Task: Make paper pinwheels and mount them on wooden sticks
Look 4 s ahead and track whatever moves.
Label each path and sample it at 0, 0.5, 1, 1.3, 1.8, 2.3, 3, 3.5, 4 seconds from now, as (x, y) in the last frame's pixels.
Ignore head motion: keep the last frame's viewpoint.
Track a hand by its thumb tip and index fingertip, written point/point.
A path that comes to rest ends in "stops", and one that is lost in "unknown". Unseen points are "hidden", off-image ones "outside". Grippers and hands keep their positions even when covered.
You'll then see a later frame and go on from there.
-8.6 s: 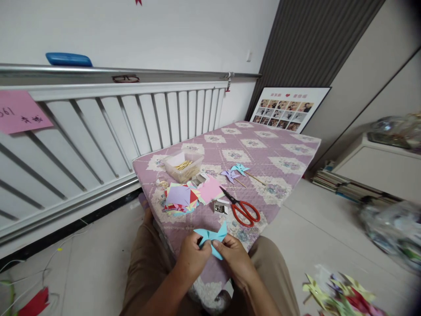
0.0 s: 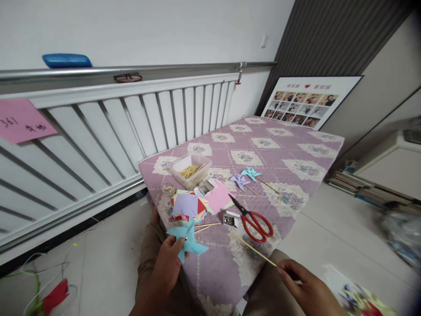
light blue paper pinwheel: (186, 239) (203, 238) (202, 245) (207, 250) (210, 254) stops
wooden stick: (253, 249) (256, 255) (234, 264) (224, 255) (233, 286) (232, 287) (231, 291) (216, 256) (217, 258)
left hand: (186, 237)/(185, 240) (202, 235)/(200, 239) (200, 241)/(198, 243) (206, 241)/(206, 247) (210, 245)/(210, 248) (207, 247)/(206, 249) (208, 248)/(204, 252) (209, 246)/(202, 251) (211, 246)/(206, 252)
right hand: (277, 268)/(277, 273) (279, 260)/(268, 258) (227, 243)/(231, 252) (220, 245)/(219, 254) (216, 252)/(220, 264) (218, 251)/(219, 266) (213, 253)/(216, 265) (214, 255)/(218, 268) (215, 257)/(219, 270)

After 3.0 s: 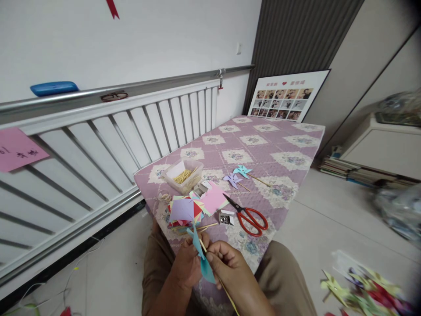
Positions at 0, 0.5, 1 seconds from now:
wooden stick: (222, 283) (207, 252) (208, 254)

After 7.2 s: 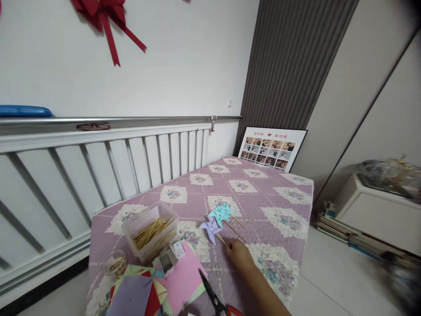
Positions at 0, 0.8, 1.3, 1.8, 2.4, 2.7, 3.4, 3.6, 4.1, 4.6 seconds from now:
purple paper square: (131, 296) (131, 296) (131, 296) (131, 296) (137, 291) (137, 294) (131, 282) (114, 272) (134, 314) outside
purple pinwheel on a stick: (212, 229) (204, 221) stops
right hand: (227, 246)/(228, 248) (225, 254)/(223, 250) outside outside outside outside outside outside outside outside

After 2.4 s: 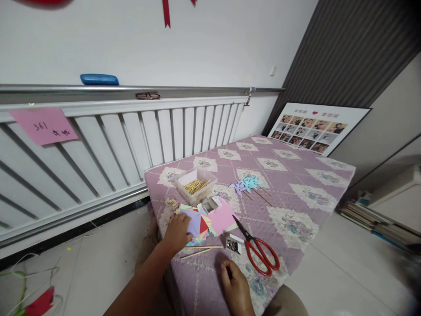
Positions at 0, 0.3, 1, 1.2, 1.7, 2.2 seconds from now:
purple paper square: (192, 221) (191, 223) (187, 216) (177, 208) (203, 227) (222, 255)
left hand: (190, 234)/(191, 219) (188, 236)/(191, 224) (183, 219)/(185, 221) (177, 208)/(179, 205) (196, 225)/(198, 224) (215, 250)/(215, 246)
right hand: (222, 264)/(220, 267) (222, 264)/(220, 267) (222, 265)/(220, 268) (222, 264)/(220, 268) (225, 264)/(223, 271) (250, 268)/(239, 264)

